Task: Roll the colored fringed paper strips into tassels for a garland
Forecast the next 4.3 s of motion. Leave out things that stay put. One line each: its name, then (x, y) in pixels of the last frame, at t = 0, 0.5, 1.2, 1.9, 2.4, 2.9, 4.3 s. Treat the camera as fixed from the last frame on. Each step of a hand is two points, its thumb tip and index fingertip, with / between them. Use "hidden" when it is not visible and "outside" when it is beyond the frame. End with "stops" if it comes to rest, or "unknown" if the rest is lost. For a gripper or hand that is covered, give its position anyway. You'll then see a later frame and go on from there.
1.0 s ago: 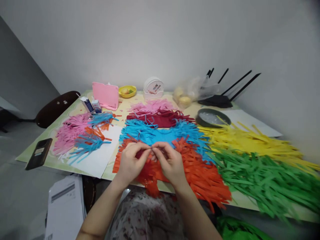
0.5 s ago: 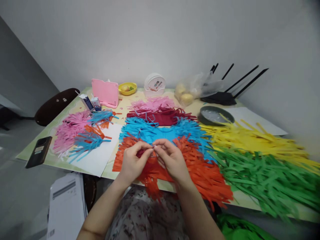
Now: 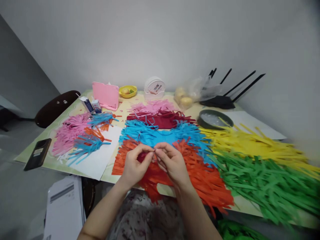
dark red paper tassel: (143, 157) (145, 159) (145, 159) (117, 151) (94, 123) (98, 123) (98, 123)
dark red fringed paper sheet: (162, 120) (162, 120) (162, 120) (162, 120) (162, 120) (165, 116) (149, 101)
left hand: (152, 152)/(154, 153) (153, 153)/(154, 154) (154, 155)/(152, 152) (107, 132)/(110, 133) (111, 119)/(113, 120) (163, 125)/(162, 124) (129, 90)/(130, 89)
right hand: (155, 149)/(154, 150) (155, 150)/(154, 150) (156, 152)/(155, 155) (149, 146)/(146, 144) (169, 119)/(168, 121) (171, 125)/(170, 126) (162, 114)/(164, 111)

